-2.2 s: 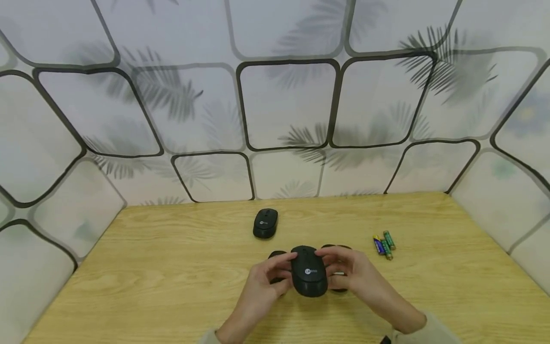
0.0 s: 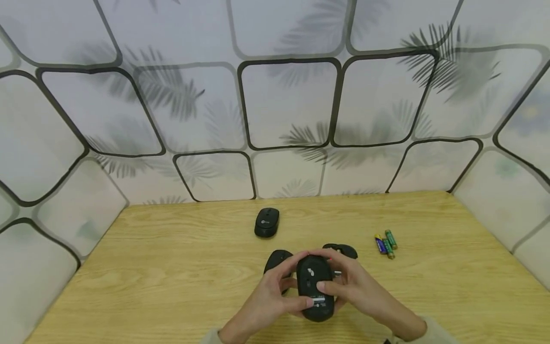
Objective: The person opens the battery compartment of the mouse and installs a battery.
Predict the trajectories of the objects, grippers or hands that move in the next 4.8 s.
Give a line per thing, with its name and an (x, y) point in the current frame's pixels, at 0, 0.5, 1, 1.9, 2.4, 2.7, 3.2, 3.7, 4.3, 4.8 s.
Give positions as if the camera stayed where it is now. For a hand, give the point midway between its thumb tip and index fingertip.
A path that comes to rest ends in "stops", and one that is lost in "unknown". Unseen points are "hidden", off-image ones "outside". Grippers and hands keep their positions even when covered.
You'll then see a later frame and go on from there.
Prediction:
black battery cover: (317, 265) (317, 264) (318, 262) (331, 229) (346, 209) (349, 209) (350, 212) (353, 216) stops
right hand: (313, 265) (313, 265) (313, 263) (331, 224) (347, 206) (351, 206) (353, 211) (360, 210) (376, 216) (388, 216)

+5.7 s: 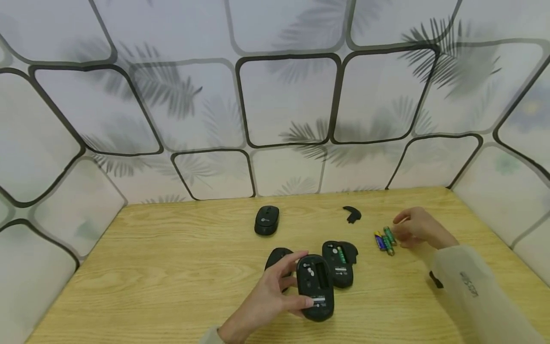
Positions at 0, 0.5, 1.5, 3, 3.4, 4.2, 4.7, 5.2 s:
green AA battery: (390, 236) (394, 238) (384, 230) (343, 254) (338, 257) (324, 267) (320, 275) (321, 277)
right hand: (393, 225) (390, 234) (382, 221) (338, 243) (333, 245) (323, 254) (322, 255) (313, 264)

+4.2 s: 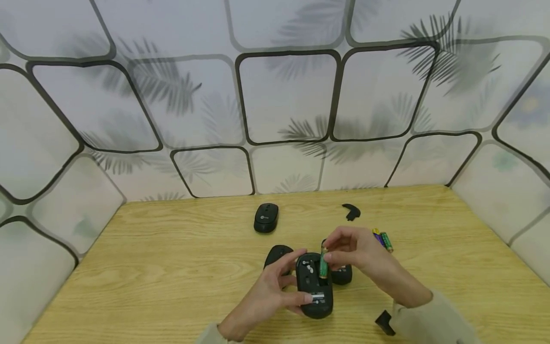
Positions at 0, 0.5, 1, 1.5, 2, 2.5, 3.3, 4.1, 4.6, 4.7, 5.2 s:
black wireless mouse: (315, 285) (314, 284) (314, 284) (314, 284) (315, 284) (316, 285) (316, 286) (320, 260) (325, 240) (325, 239) (325, 229)
green AA battery: (323, 264) (320, 272) (320, 274) (320, 274) (322, 276) (322, 277) (322, 279) (326, 253) (331, 232) (331, 230) (330, 221)
left hand: (310, 271) (310, 270) (311, 269) (310, 270) (311, 271) (312, 272) (311, 273) (314, 247) (315, 232) (315, 231) (314, 223)
right hand: (323, 251) (321, 252) (312, 261) (311, 259) (312, 261) (313, 264) (313, 266) (321, 242) (330, 225) (331, 223) (332, 216)

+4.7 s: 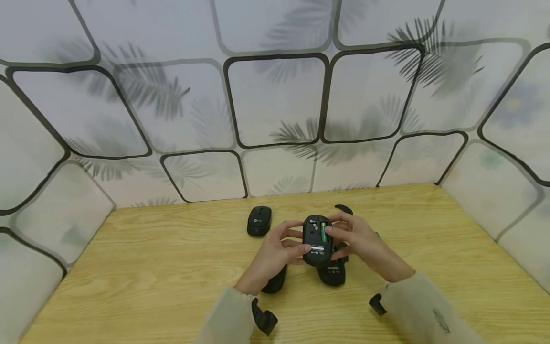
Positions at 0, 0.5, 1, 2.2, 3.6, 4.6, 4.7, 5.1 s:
black wireless mouse: (317, 241) (317, 231) (320, 223) (322, 215) stops
green AA battery: (323, 232) (322, 223) (325, 215) (327, 208) stops
left hand: (307, 233) (307, 225) (310, 220) (313, 213) (279, 225) (261, 244) stops
right hand: (323, 225) (325, 217) (331, 214) (332, 208) (326, 218) (295, 244) (295, 245) (292, 248)

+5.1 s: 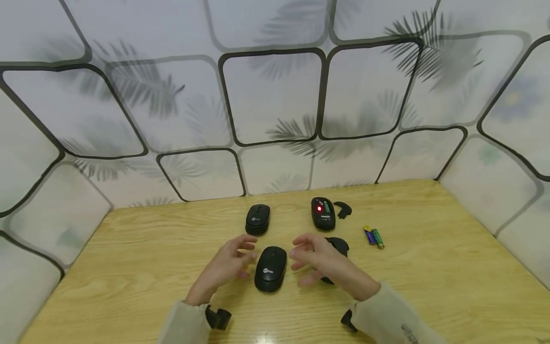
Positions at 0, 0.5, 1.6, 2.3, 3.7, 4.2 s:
black wireless mouse: (271, 269) (271, 269) (271, 269) (273, 265) (287, 248) (288, 247)
left hand: (258, 247) (259, 251) (260, 253) (267, 257) (277, 242) (274, 240)
right hand: (291, 247) (286, 253) (286, 257) (286, 254) (297, 233) (296, 233)

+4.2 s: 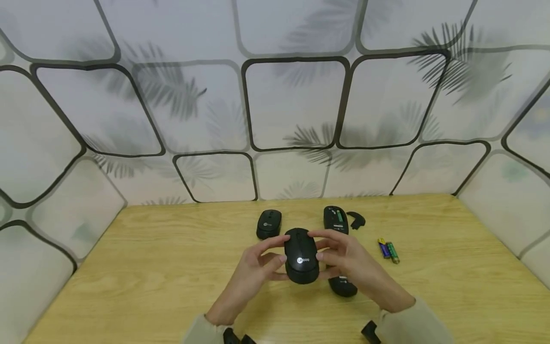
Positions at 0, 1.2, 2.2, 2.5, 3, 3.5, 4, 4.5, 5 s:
black wireless mouse: (302, 255) (301, 254) (307, 267) (308, 267) (307, 266) (301, 271) (284, 268) (275, 271) (275, 273)
black battery cover: hidden (304, 236) (311, 246) (311, 246) (311, 242) (318, 229) (316, 236) (309, 248) (307, 257)
left hand: (288, 247) (295, 246) (306, 257) (306, 258) (305, 257) (299, 259) (283, 258) (272, 260) (273, 262)
right hand: (311, 242) (308, 258) (305, 246) (305, 246) (307, 243) (319, 227) (318, 233) (311, 246) (308, 253)

